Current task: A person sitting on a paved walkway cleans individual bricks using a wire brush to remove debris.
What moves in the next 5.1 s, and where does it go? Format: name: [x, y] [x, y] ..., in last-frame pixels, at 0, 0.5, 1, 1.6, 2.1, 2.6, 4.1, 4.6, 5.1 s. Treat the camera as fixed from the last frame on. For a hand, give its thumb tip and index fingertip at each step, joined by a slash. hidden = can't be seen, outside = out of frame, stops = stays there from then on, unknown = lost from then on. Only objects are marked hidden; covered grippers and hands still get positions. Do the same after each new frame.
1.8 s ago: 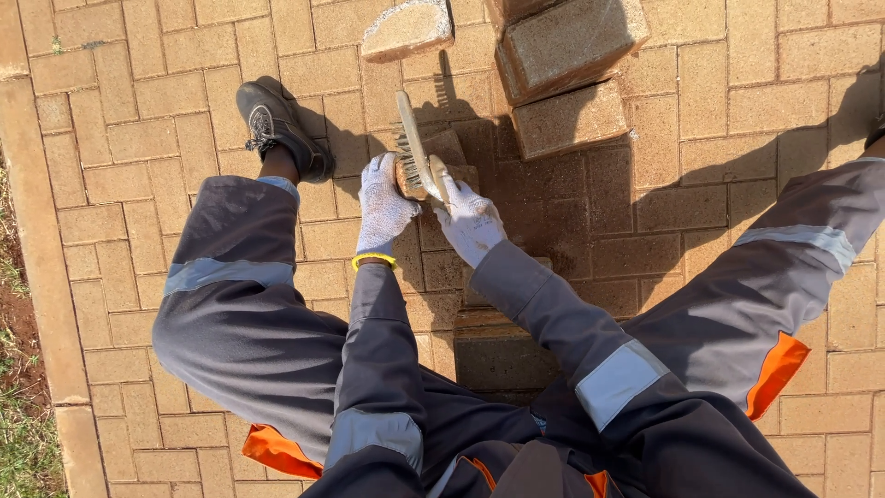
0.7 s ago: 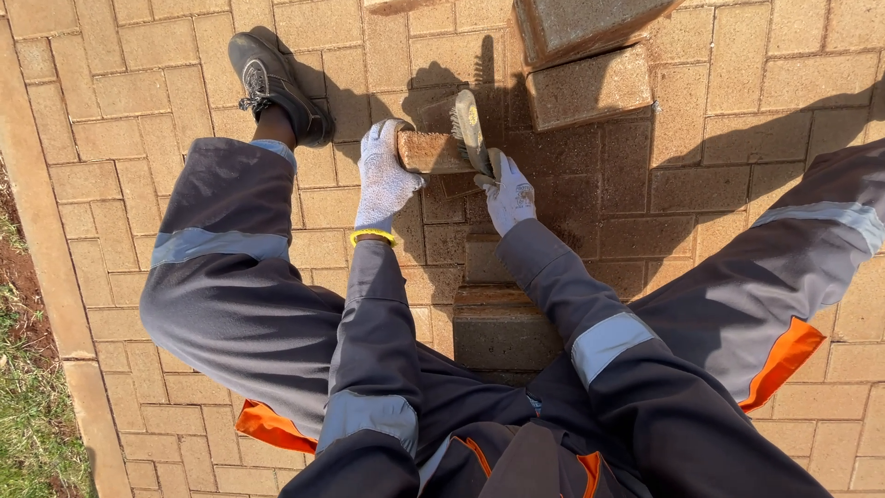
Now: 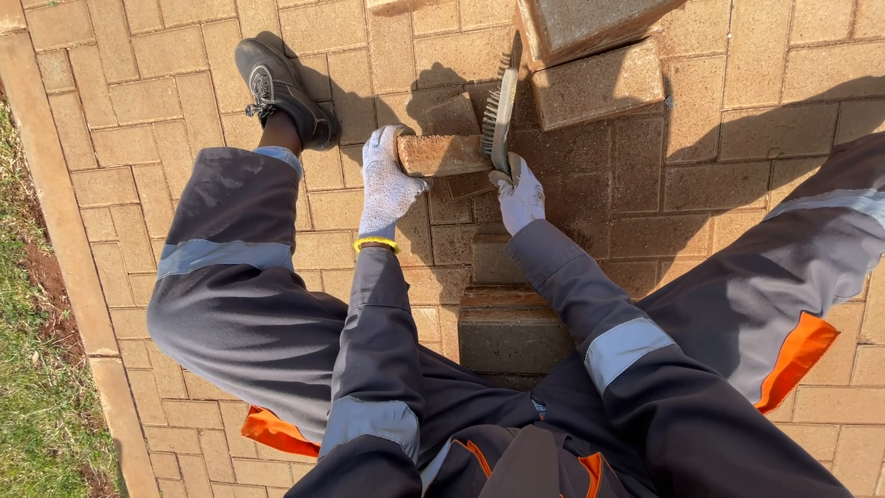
wire brush: [502, 122] [502, 125] [487, 115] [494, 108] [446, 117] [447, 125] [525, 149] [454, 113] [438, 47]
small tan brick piece: [442, 154] [444, 155] [438, 149] [443, 153] [437, 152] [441, 150] [428, 137] [438, 136] [432, 125]
left hand: [429, 189]/[409, 137] [435, 189]/[413, 134] [435, 184]/[412, 131] [431, 187]/[411, 132] [430, 185]/[410, 128] [431, 185]/[414, 128] [446, 167]/[410, 126] [464, 160]/[428, 120] [460, 153]/[423, 114]
right hand: [495, 174]/[508, 175] [495, 171]/[500, 175] [502, 159]/[479, 158] [505, 167]/[519, 144] [483, 175]/[494, 155] [492, 186]/[501, 162] [539, 191]/[541, 176] [488, 177]/[499, 144] [473, 112]/[484, 75]

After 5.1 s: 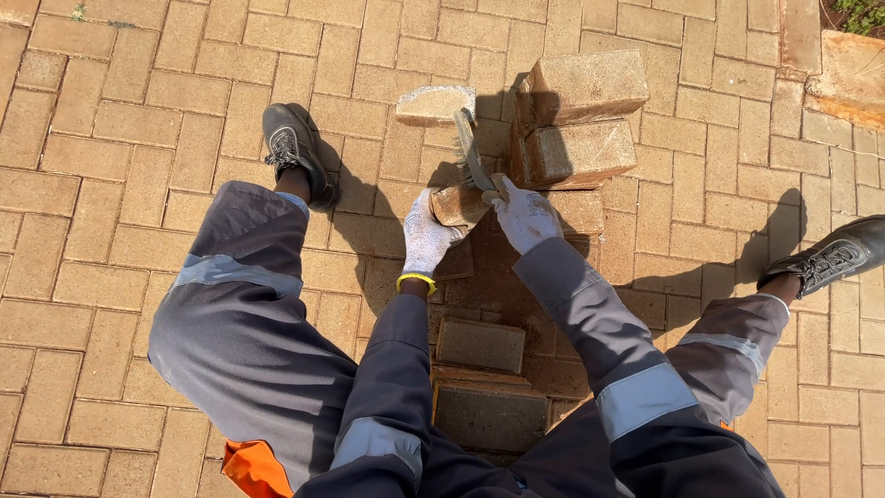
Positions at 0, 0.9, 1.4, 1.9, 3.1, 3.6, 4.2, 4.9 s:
wire brush: [472, 154] [459, 149] [470, 155] [470, 155] [504, 150] [519, 160] [517, 161] [492, 162]
small tan brick piece: [458, 205] [449, 197] [462, 198] [466, 199] [473, 198] [484, 202] [488, 203] [480, 200]
left hand: [475, 231]/[453, 195] [467, 224]/[442, 193] [478, 223]/[453, 188] [478, 224]/[461, 186] [482, 222]/[462, 185] [484, 227]/[469, 192] stops
right hand: [489, 203]/[497, 182] [478, 203]/[488, 180] [486, 211]/[500, 187] [487, 211]/[496, 187] [509, 198]/[521, 176] [528, 198]/[541, 178] [519, 213]/[539, 188] [514, 210]/[528, 182]

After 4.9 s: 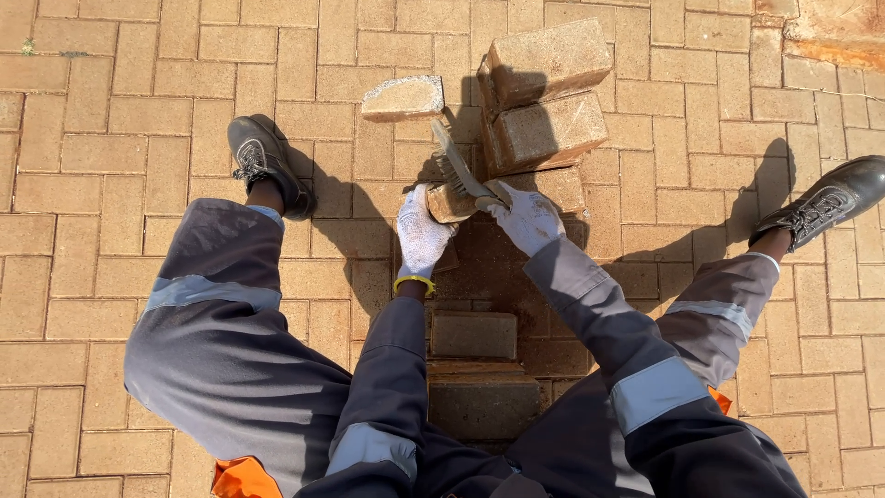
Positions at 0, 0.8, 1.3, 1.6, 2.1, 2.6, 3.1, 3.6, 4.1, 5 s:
wire brush: [456, 163] [439, 182] [454, 171] [462, 163] [491, 168] [472, 181] [447, 185] [444, 185] [449, 188] [460, 200]
small tan brick piece: [451, 202] [445, 209] [449, 209] [452, 206] [453, 203] [450, 202] [448, 211] [450, 208] [445, 207] [406, 224]
left hand: [457, 229]/[439, 191] [460, 226]/[435, 191] [459, 230]/[437, 190] [458, 229]/[437, 191] [457, 230]/[434, 189] [457, 229]/[436, 189] [457, 230]/[438, 193] [456, 232]/[439, 191] [454, 232]/[432, 194] [393, 237]/[363, 190]
right hand: [485, 209]/[497, 179] [477, 227]/[475, 199] [477, 213]/[480, 191] [486, 217]/[488, 194] [488, 217]/[506, 226] [503, 220]/[510, 205] [483, 217]/[490, 205] [486, 208]/[494, 195] [496, 213]/[501, 205] [481, 241]/[481, 239]

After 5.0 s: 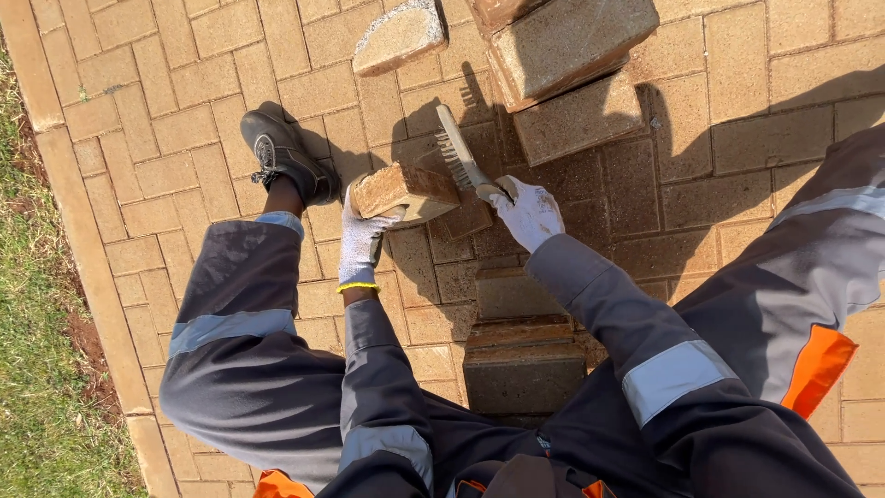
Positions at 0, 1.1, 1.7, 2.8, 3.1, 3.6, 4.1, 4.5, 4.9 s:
wire brush: [460, 152] [526, 206] [527, 219] [527, 217] [465, 177] [453, 141] [425, 148] [417, 160] [446, 150]
small tan brick piece: [405, 195] [416, 294] [412, 309] stops
dirt-crusted brown brick: outside outside outside [427, 173] [423, 177] [433, 174] [432, 180] [429, 180] [436, 179]
left hand: [404, 205]/[365, 159] [412, 255]/[404, 253] [527, 40]/outside [394, 173]/[387, 177] [362, 167]/[379, 182] [365, 160]/[381, 176] stops
right hand: [492, 197]/[496, 190] [555, 225]/[567, 225] [545, 236]/[569, 223] [559, 230]/[563, 225] [485, 217]/[486, 207] [473, 199]/[478, 175] [467, 191]/[467, 181] [462, 200]/[461, 189] [461, 201]/[459, 188]

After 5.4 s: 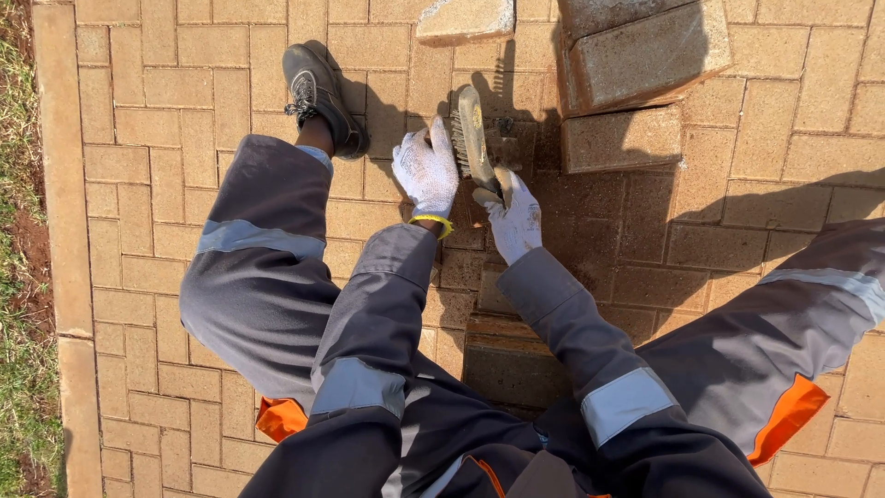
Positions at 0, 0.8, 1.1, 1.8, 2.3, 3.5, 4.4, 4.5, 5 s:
wire brush: [473, 138] [516, 130] [517, 123] [520, 150] [549, 160] [522, 142] [485, 165] [524, 156] [532, 141]
right hand: [489, 199]/[487, 185] [504, 187]/[509, 178] [506, 175]/[513, 174] [531, 192]/[538, 186] [558, 195]/[566, 191] [534, 204]/[544, 182] [510, 213]/[519, 193] [542, 198]/[543, 188] [535, 189]/[544, 170]

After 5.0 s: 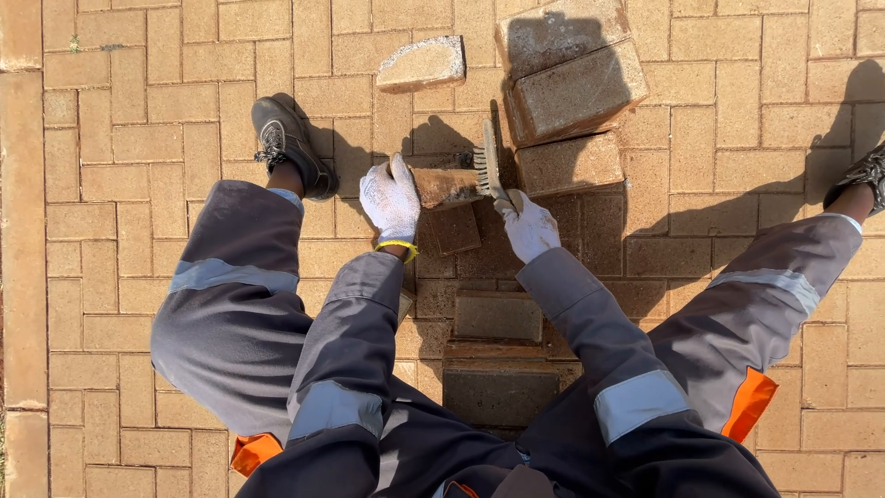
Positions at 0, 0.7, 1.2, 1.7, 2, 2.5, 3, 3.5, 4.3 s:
wire brush: [489, 163] [502, 176] [513, 201] [498, 207] [498, 212] [482, 203] [436, 157] [413, 136] [433, 139]
dirt-crusted brown brick: [445, 187] [449, 178] [452, 187] [454, 191] [449, 197] [426, 196] [418, 191] [422, 192] [426, 191]
left hand: [395, 149]/[400, 170] [397, 143]/[398, 162] [437, 153]/[421, 161] [450, 167]/[413, 164] [428, 177]/[419, 200] [369, 176]/[382, 204] [378, 158]/[389, 196] [383, 151]/[393, 193] [383, 153]/[393, 192]
right hand: [497, 207]/[503, 189] [516, 215]/[521, 195] [530, 242]/[532, 232] [513, 243]/[514, 245] [514, 247]/[522, 239] [501, 254]/[502, 241] [462, 203]/[459, 181] [459, 192]/[455, 176] [459, 194]/[461, 170]

